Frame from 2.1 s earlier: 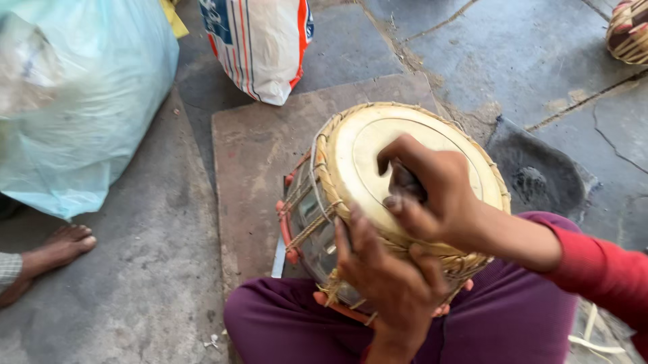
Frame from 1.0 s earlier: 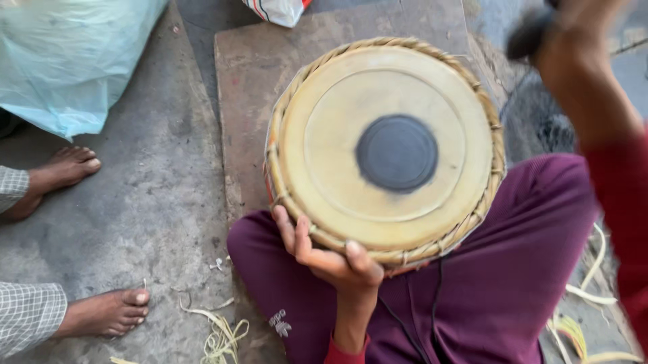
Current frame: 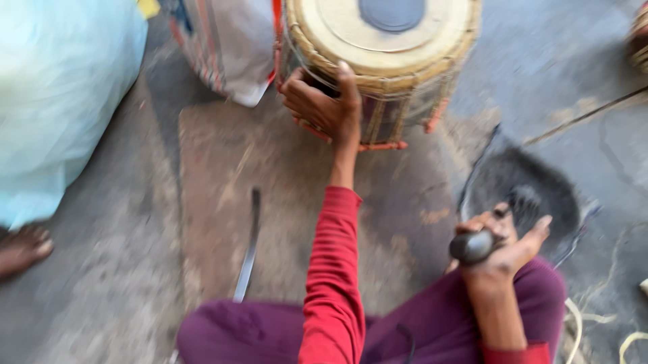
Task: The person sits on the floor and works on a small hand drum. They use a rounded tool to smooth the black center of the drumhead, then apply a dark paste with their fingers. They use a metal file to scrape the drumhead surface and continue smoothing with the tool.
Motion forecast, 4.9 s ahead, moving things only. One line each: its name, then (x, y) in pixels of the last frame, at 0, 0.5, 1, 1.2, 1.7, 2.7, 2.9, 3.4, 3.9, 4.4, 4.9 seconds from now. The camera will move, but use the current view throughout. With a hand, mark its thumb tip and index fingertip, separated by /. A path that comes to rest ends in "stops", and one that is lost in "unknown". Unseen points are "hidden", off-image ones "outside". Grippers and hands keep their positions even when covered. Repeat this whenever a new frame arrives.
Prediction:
large metal-bodied tabla drum: (377, 61) outside outside outside outside outside outside outside outside outside hidden
small wooden tabla drum: hidden hidden hidden hidden hidden (530, 16) (532, 4) (533, 86) (405, 192) (354, 251) (371, 261)
rounded black polishing stone: (472, 246) (453, 259) (447, 256) (441, 255) (442, 246) (387, 224) (391, 227) (382, 219) (294, 209) (267, 242) (257, 259)
left hand: (342, 64)/(302, 71) outside (368, 6)/(332, 17) outside/(348, 10) (414, 1)/(361, 10) (405, 217)/(395, 215) (409, 221)/(397, 219) (395, 211)/(385, 210) (306, 195)/(296, 191) (278, 226)/(289, 222) (270, 242)/(271, 241)
right hand: (553, 221)/(502, 211) (535, 224)/(485, 212) (525, 221)/(478, 210) (516, 216)/(470, 206) (518, 212)/(474, 203) (494, 53)/(570, 27) (493, 43)/(560, 30) (517, 101)/(547, 102) (429, 240)/(447, 229) (371, 328)/(390, 312) (416, 339)/(460, 307)

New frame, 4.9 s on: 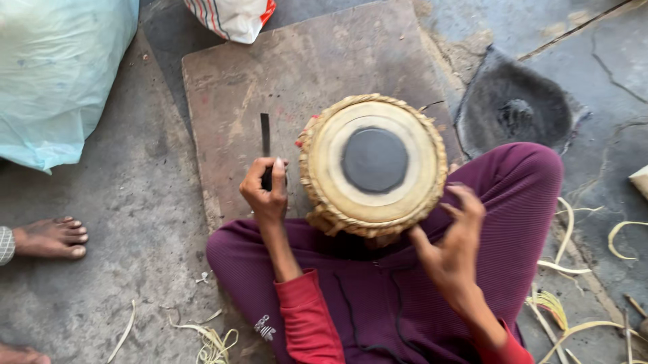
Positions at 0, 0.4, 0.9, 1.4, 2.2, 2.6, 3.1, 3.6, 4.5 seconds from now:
rounded black polishing stone: (270, 178) (284, 179) (285, 178) (282, 179) (256, 181) (256, 177) (289, 187) (317, 201) (245, 237)
left hand: (281, 161)/(281, 163) (307, 163)/(296, 148) (308, 163)/(297, 148) (305, 161)/(294, 150) (252, 166)/(243, 163) (257, 168)/(241, 160) (306, 169)/(285, 164) (314, 163)/(298, 180) (191, 234)/(214, 242)
right hand: (416, 229)/(453, 193) (390, 245)/(427, 183) (384, 231)/(393, 177) (388, 236)/(377, 200) (402, 220)/(377, 198) (414, 226)/(380, 205) (408, 229)/(381, 211) (414, 216)/(400, 195) (409, 334)/(343, 311)

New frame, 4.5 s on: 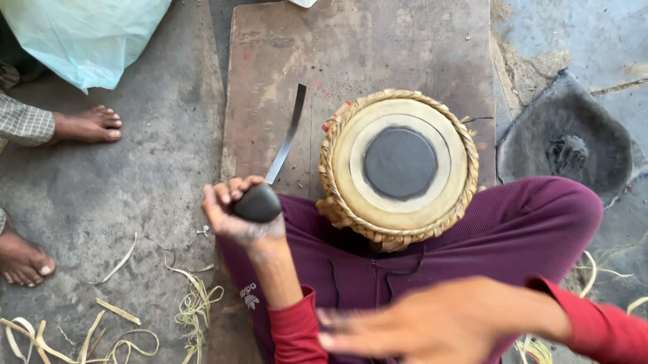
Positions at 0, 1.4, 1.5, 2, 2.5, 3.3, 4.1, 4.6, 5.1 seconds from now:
small wooden tabla drum: (398, 168) (373, 160) (361, 155) (361, 153) (376, 163) (362, 151) stops
rounded black polishing stone: (257, 203) (316, 117) (353, 148) (366, 135) (366, 149) (333, 138) (346, 117) (333, 95) (313, 74)
left hand: (206, 186)/(226, 200) (359, 98)/(341, 106) (371, 115)/(352, 121) (397, 91)/(378, 97) (403, 110)/(386, 116) (361, 110)/(350, 119) (382, 83)/(371, 94) (376, 90)/(367, 101) (385, 74)/(378, 85)
right hand: (397, 346)/(336, 304) (426, 170)/(444, 132) (417, 164)/(434, 127) (429, 158)/(445, 126) (452, 171)/(473, 146) (440, 159)/(451, 138) (435, 153)/(439, 132) (434, 162)/(448, 138) (439, 154)/(456, 133)

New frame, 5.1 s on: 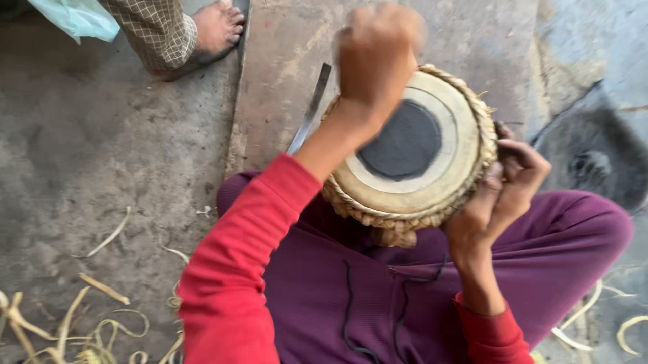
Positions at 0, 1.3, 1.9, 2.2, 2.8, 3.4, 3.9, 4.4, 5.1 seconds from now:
small wooden tabla drum: (407, 150) (442, 178) (425, 172) (429, 177) (435, 176) (419, 172) stops
rounded black polishing stone: (379, 53) (474, 172) (487, 101) (469, 105) (532, 269) (411, 334) stops
left hand: (438, 63)/(429, 75) (457, 130)/(438, 104) (378, 135)/(361, 118) (398, 111)/(405, 84) (399, 124)/(401, 93) (455, 183)/(444, 114) (451, 191)/(457, 123) (449, 191)/(456, 126) (445, 189)/(452, 127)
right hand: (486, 159)/(509, 138) (483, 162)/(510, 134) (423, 120)/(446, 92) (393, 138)/(410, 94) (558, 269)/(528, 255) (619, 255)/(639, 237) (574, 196)/(597, 168) (562, 188)/(575, 183) (584, 185)/(603, 170)

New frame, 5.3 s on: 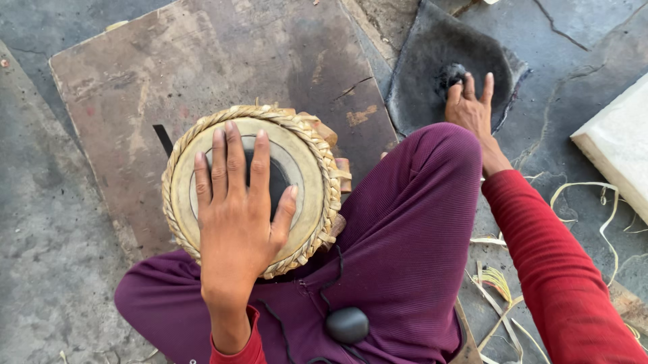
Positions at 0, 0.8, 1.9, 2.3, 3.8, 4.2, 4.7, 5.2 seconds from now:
left hand: (293, 187)/(260, 132) (292, 185)/(261, 132) (292, 186)/(263, 136) (199, 164)/(178, 114) (215, 152)/(210, 125) stops
right hand: (447, 99)/(454, 87) (457, 95)/(463, 74) (485, 77)/(491, 64) (483, 79)/(479, 65) (309, 256)/(303, 229) (301, 245)/(291, 223) (309, 231)/(299, 186) (312, 218)/(306, 187)

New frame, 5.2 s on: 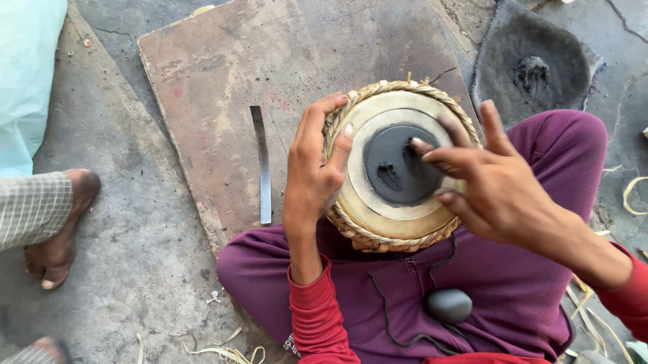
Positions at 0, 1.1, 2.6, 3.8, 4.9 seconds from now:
right hand: (441, 193)/(443, 160) (463, 182)/(456, 162) (432, 181)/(422, 171) (423, 216)/(406, 186) (432, 187)/(404, 168)

